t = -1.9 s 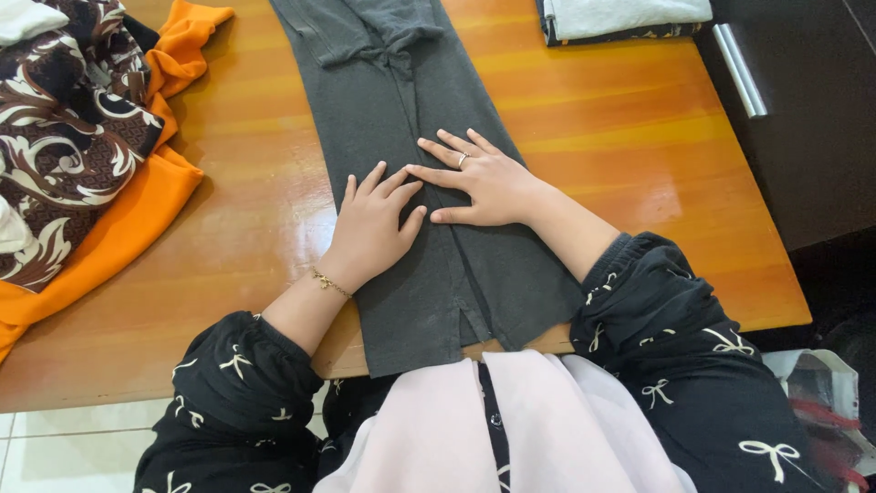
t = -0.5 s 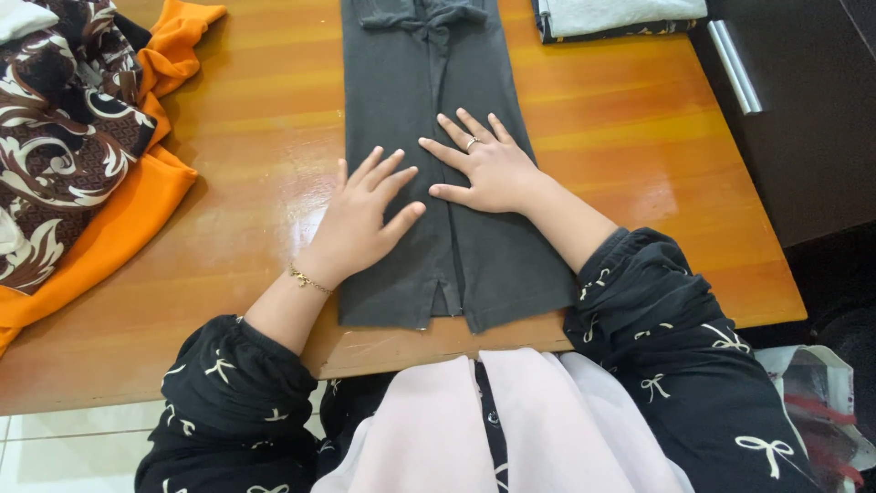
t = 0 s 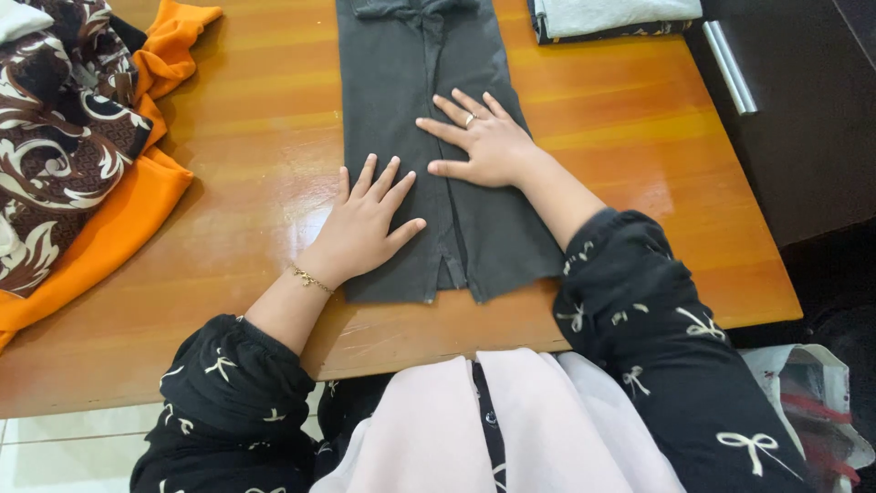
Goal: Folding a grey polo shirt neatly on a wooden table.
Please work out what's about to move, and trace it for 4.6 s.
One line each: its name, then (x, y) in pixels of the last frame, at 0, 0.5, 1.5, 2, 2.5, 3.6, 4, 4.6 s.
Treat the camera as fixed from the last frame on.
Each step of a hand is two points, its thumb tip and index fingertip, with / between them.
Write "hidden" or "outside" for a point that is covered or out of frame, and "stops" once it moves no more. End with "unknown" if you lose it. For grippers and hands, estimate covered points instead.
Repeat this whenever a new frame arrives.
grey polo shirt: (435, 103) (435, 95) (430, 69) (431, 77) (437, 92) (438, 97) (438, 101) (441, 111)
left hand: (422, 223)/(413, 177) (421, 221)/(411, 173) (433, 175)/(424, 133) (434, 192)/(424, 149) (439, 234)/(430, 188) (343, 230)/(362, 203) (349, 230)/(367, 225) (374, 222)/(398, 216)
right hand: (429, 169)/(422, 124) (438, 159)/(433, 103) (450, 158)/(457, 112) (451, 176)/(459, 129) (459, 221)/(464, 167) (551, 183)/(527, 172) (555, 177)/(539, 170) (551, 177)/(536, 170)

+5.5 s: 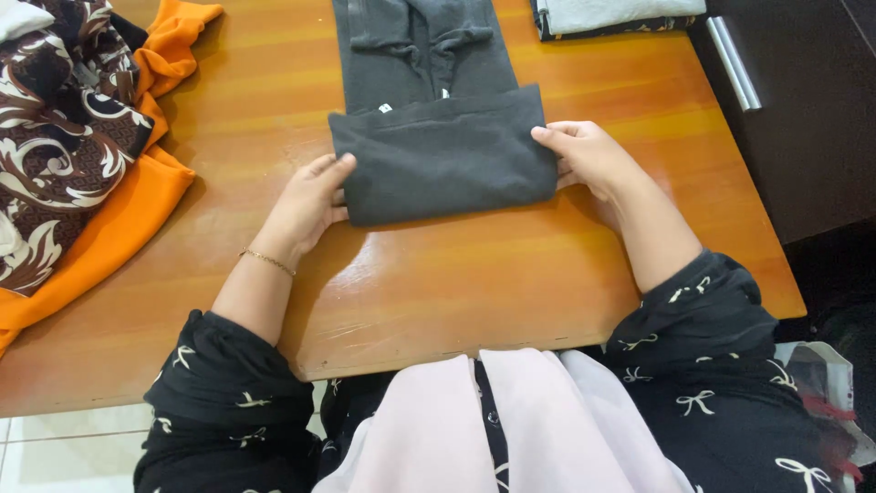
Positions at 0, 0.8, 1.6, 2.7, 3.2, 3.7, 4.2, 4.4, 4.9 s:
left hand: (355, 156)/(360, 154) (363, 176)/(343, 118) (368, 205)/(328, 136) (375, 133)/(349, 131) (387, 126)/(369, 127) (401, 126)/(399, 118) (389, 131)/(372, 114) (406, 135)/(368, 141) (397, 126)/(395, 122)
right hand: (529, 132)/(528, 140) (538, 133)/(533, 113) (550, 178)/(548, 110) (522, 98)/(541, 83) (486, 95)/(512, 96) (478, 117)/(478, 100) (455, 112)/(477, 87) (461, 133)/(480, 105) (471, 125)/(471, 101)

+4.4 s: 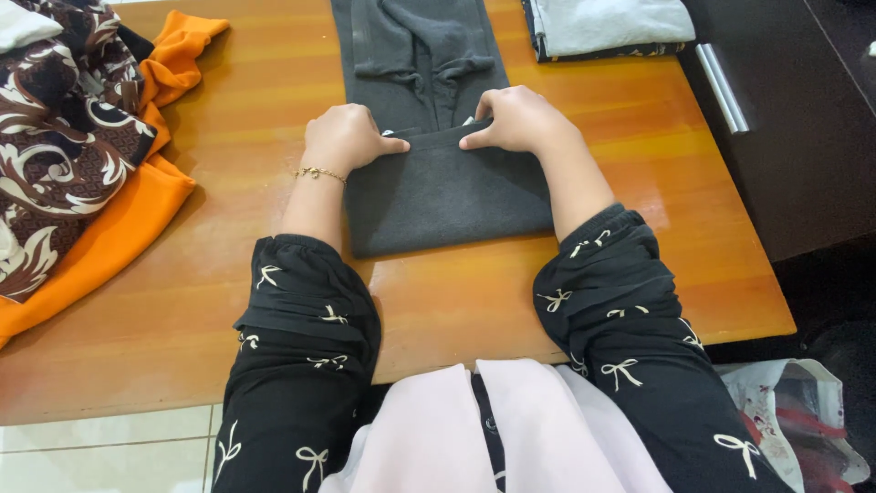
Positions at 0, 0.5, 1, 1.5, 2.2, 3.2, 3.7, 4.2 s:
grey polo shirt: (438, 131) (437, 130) (442, 130) (442, 126) (440, 118) stops
left hand: (409, 148)/(372, 152) (401, 139)/(399, 136) (417, 141)/(415, 127) (414, 131)/(437, 128) (459, 167)/(444, 120) (436, 153)/(416, 114) (458, 178)/(463, 138) (459, 177)/(462, 145)
right hand: (462, 147)/(481, 121) (472, 140)/(473, 118) (471, 140)/(479, 125) (475, 128)/(468, 132) (471, 110)/(478, 106) (448, 155)/(458, 119) (463, 155)/(469, 112) (463, 162)/(458, 126)

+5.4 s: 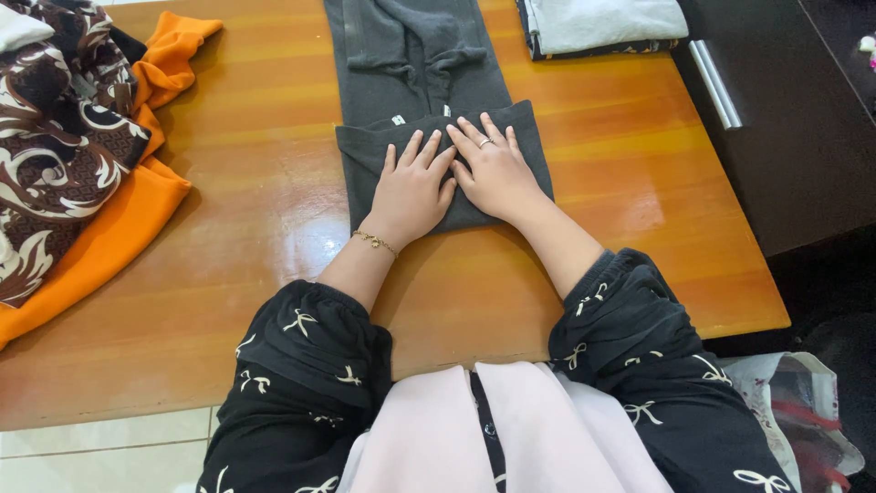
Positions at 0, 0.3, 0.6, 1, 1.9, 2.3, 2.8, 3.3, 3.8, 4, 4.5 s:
grey polo shirt: (434, 116) (434, 116) (434, 116) (434, 116) (431, 118) (434, 120) (492, 155) (496, 163) (474, 215) (466, 219) (447, 237)
left hand: (452, 183)/(455, 149) (452, 182)/(455, 150) (451, 183)/(454, 149) (393, 157)/(383, 132) (373, 152)/(367, 140) (440, 185)/(455, 170) (549, 374)/(595, 358) (466, 153)/(463, 118) (457, 295)/(461, 226) (358, 213)/(356, 169) (275, 318)/(260, 264)
right hand: (456, 167)/(450, 130) (456, 166)/(450, 130) (456, 166)/(451, 130) (452, 165)/(448, 130) (487, 151)/(483, 134) (519, 165)/(496, 139) (670, 316)/(645, 302) (503, 321)/(524, 257) (697, 299)/(689, 244) (608, 291)/(634, 235) (599, 266)/(597, 210)

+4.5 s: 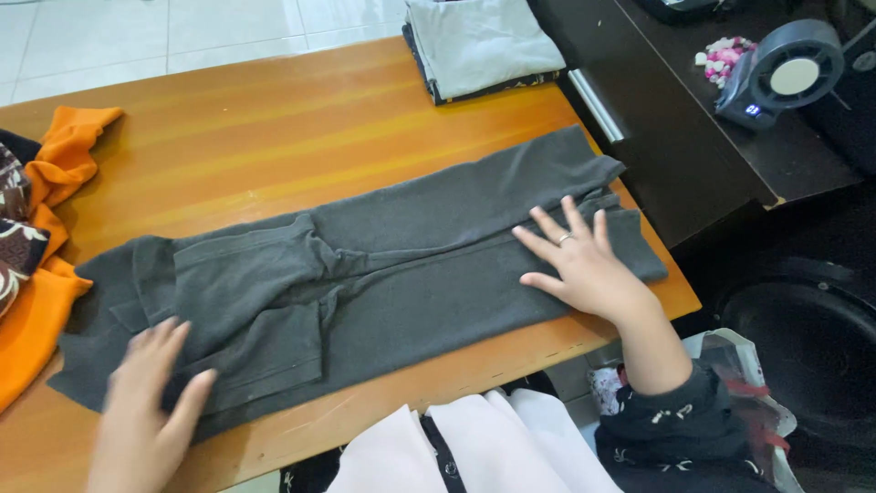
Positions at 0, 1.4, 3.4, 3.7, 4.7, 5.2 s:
grey polo shirt: (376, 274) (370, 273) (248, 247) (253, 241) (334, 215) (358, 234)
left hand: (208, 383)/(186, 329) (104, 393)/(34, 378) (188, 486)/(161, 466) (181, 488)/(162, 466) (220, 367)/(249, 340) (269, 350)/(253, 374)
right hand: (524, 280)/(516, 227) (505, 274)/(512, 230) (351, 171)/(341, 122) (302, 311)/(270, 263) (431, 306)/(382, 306) (485, 300)/(442, 300)

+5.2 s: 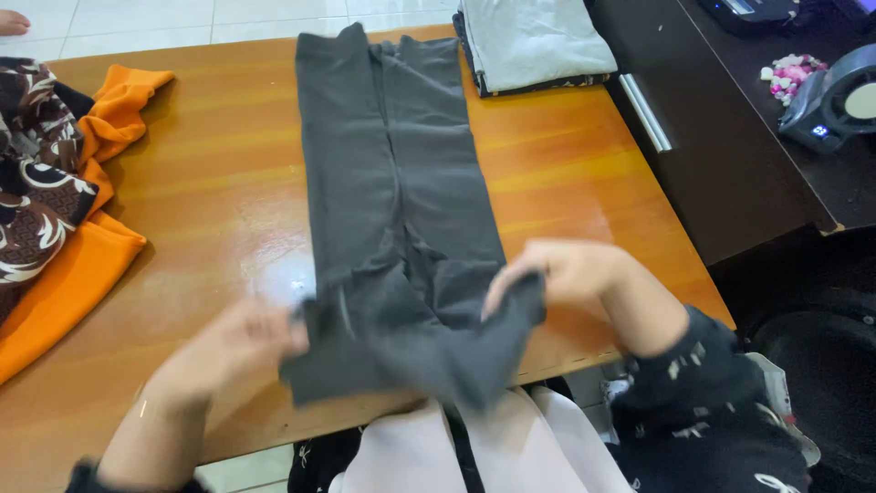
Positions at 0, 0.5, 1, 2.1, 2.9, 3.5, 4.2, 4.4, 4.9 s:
grey polo shirt: (401, 226) (403, 176) stops
left hand: (306, 333)/(288, 356) (336, 235)/(329, 204) (348, 233)/(343, 210) (326, 229)/(298, 180) (354, 231)/(330, 171) (365, 240)/(339, 192) (392, 266)/(395, 223) (410, 273)/(400, 218) (417, 295)/(417, 230)
right hand: (521, 303)/(477, 299) (476, 214)/(482, 163) (485, 215)/(479, 174) (429, 277)/(413, 224) (432, 248)/(430, 192) (431, 232)/(435, 181) (442, 222)/(459, 176) (438, 226)/(452, 172) (424, 250)/(420, 204)

